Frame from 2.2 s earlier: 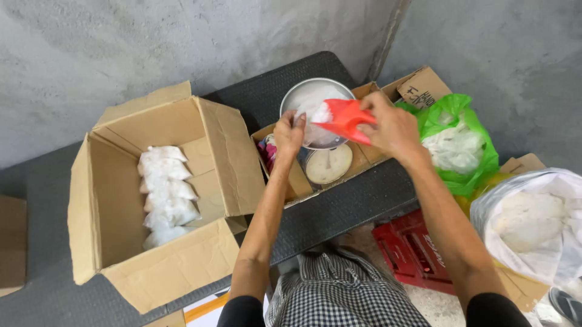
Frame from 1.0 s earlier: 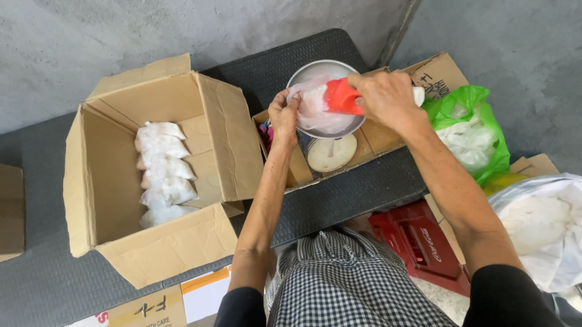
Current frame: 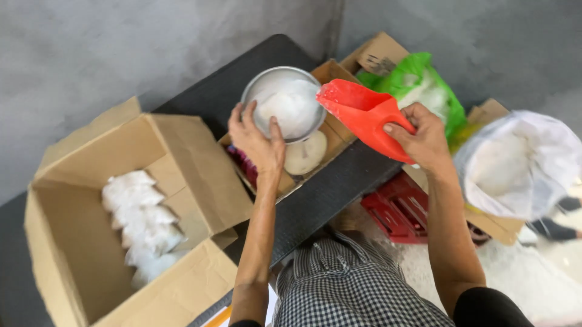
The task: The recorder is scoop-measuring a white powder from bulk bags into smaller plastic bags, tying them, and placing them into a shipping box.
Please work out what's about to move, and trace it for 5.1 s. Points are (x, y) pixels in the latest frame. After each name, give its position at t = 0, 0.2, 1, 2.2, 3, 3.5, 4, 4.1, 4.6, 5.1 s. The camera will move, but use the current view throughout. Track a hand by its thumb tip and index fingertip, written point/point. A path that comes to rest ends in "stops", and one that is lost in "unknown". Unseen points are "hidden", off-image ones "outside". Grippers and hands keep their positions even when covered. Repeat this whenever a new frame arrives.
red plastic scoop: (366, 116) (446, 127) (505, 160) (492, 159) (511, 158) (507, 163) (520, 165) (521, 169) (542, 170) (411, 127)
left hand: (275, 119)/(253, 103) (286, 120)/(274, 104) (484, 157)/(468, 131) (487, 153)/(473, 135) (478, 150)/(468, 138) (488, 163)/(482, 149) (477, 157)/(468, 146) (473, 155)/(464, 146) (468, 166)/(451, 158) (346, 154)/(349, 143)
right hand: (387, 126)/(397, 120) (466, 144)/(477, 137) (514, 172)/(526, 160) (496, 161)/(507, 158) (514, 164)/(529, 162) (516, 173)/(524, 160) (522, 172)/(538, 172) (522, 180)/(537, 181) (548, 193)/(565, 201) (435, 140)/(450, 134)

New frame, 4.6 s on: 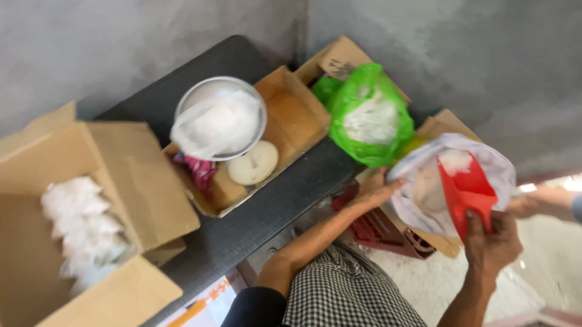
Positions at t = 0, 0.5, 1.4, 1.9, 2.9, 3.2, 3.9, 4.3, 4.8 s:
red plastic scoop: (467, 191) (333, 146) (211, 120) (183, 135) (193, 131) (208, 121) (277, 126) (384, 153) (497, 199)
small plastic bag of white powder: (218, 123) (218, 123) (208, 124) (204, 133) (201, 127) (207, 127) (206, 121) stops
left hand: (403, 182)/(391, 172) (270, 171)/(272, 160) (174, 145)/(174, 140) (171, 146)/(169, 138) (170, 148)/(165, 140) (168, 149)/(162, 139) (158, 162)/(160, 155) (248, 166)/(246, 158) (387, 162)/(386, 153)
right hand: (470, 214)/(484, 223) (354, 161)/(369, 156) (225, 119)/(212, 109) (203, 136)/(186, 123) (210, 137)/(204, 121) (231, 129)/(233, 114) (296, 137)/(310, 127) (403, 164)/(420, 166) (518, 205)/(532, 200)

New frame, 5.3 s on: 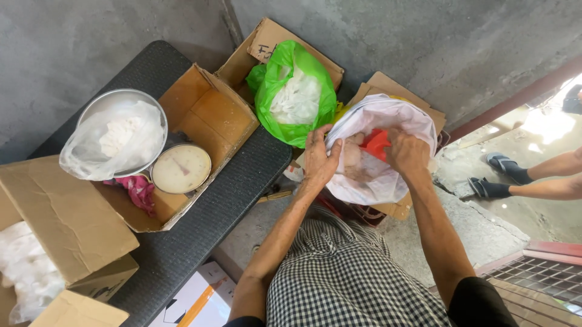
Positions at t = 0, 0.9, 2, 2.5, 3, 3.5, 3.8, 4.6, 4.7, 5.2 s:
red plastic scoop: (377, 144) (362, 137) (347, 133) (256, 146) (144, 144) (119, 144) (118, 147) (128, 144) (127, 141) (127, 136)
small plastic bag of white powder: (115, 138) (115, 138) (115, 138) (115, 138) (104, 154) (110, 149) (114, 150) (103, 150) (103, 151) (96, 156)
left hand: (340, 142)/(330, 127) (340, 139)/(329, 123) (303, 146)/(302, 139) (202, 185)/(198, 180) (61, 196)/(39, 198) (52, 169)/(55, 163) (59, 168)/(64, 163) (59, 171)/(61, 164) (62, 170)/(63, 164) (60, 178)/(57, 170)
right hand: (385, 148)/(391, 140) (367, 143)/(374, 133) (365, 151)/(373, 147) (261, 163)/(262, 148) (124, 159)/(117, 138) (90, 162)/(75, 150) (81, 165)/(71, 152) (96, 161)/(94, 148) (96, 160)/(95, 148) (102, 155)/(102, 143)

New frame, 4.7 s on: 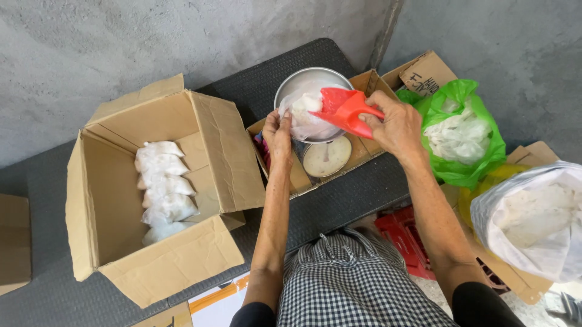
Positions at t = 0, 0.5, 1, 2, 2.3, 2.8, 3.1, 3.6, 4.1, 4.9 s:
red plastic scoop: (346, 111) (348, 107) (395, 115) (547, 226) stops
small plastic bag of white powder: (307, 111) (310, 113) (320, 115) (320, 115) (320, 115) (320, 115) (320, 115) (317, 118) (321, 112) (317, 109)
left hand: (287, 113)/(285, 109) (288, 119)/(285, 112) (314, 123)/(293, 110) (504, 192)/(503, 191) (468, 170)/(467, 165) (365, 152)/(350, 129) (313, 145)/(287, 126) (279, 131)/(277, 121) (297, 139)/(287, 131) (273, 96)/(274, 95)
right hand: (361, 117)/(368, 106) (366, 114)/(375, 104) (428, 127)/(436, 121) (579, 226)/outside (493, 170)/(494, 157) (387, 148)/(386, 127) (356, 130)/(357, 114) (346, 95)/(349, 92) (347, 85)/(350, 82) (348, 79)/(348, 77)

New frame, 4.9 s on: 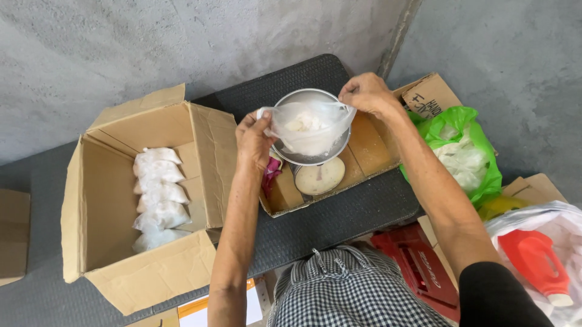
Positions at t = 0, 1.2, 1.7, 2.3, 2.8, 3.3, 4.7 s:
small plastic bag of white powder: (309, 128) (307, 118) (307, 122) (310, 124) (312, 127) (311, 126) (310, 145)
left hand: (266, 113)/(267, 112) (267, 57)/(269, 38) (306, 64)/(298, 49) (300, 68)/(301, 66) (299, 68)/(296, 64) (292, 74)/(289, 62) (319, 129)/(307, 114)
right hand: (342, 100)/(343, 97) (320, 39)/(321, 37) (309, 59)/(307, 52) (316, 72)/(320, 72) (306, 116)/(304, 94) (329, 79)/(320, 86) (277, 104)/(273, 104)

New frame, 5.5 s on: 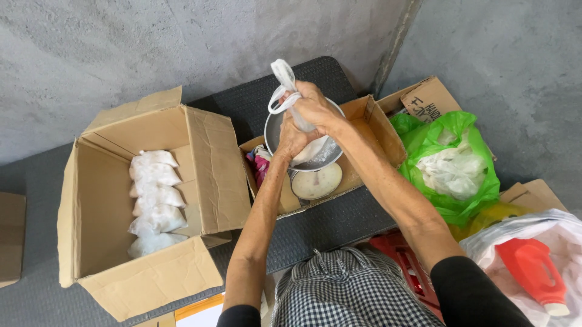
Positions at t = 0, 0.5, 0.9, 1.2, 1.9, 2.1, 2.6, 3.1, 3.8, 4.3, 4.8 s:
small plastic bag of white powder: (307, 141) (308, 135) (306, 139) (304, 141) (321, 165) (309, 148) (308, 144) (315, 149) (313, 151) (315, 153) (313, 156)
left hand: (324, 131)/(303, 103) (314, 129)/(312, 121) (305, 134)/(300, 124) (299, 124)/(299, 116) (321, 141)/(320, 138) (300, 128)/(301, 123) (301, 132)/(303, 125) (309, 140)/(307, 132) (306, 145)/(309, 143) (302, 144)/(299, 138) (303, 146)/(296, 137)
right hand: (288, 96)/(279, 93) (325, 77)/(322, 83) (344, 103)/(345, 103) (350, 137)/(352, 131) (331, 123)/(332, 117) (320, 124)/(322, 119) (309, 147)/(308, 137) (316, 136)/(316, 132) (312, 138)/(309, 134) (314, 140)/(314, 125) (309, 146)/(308, 137)

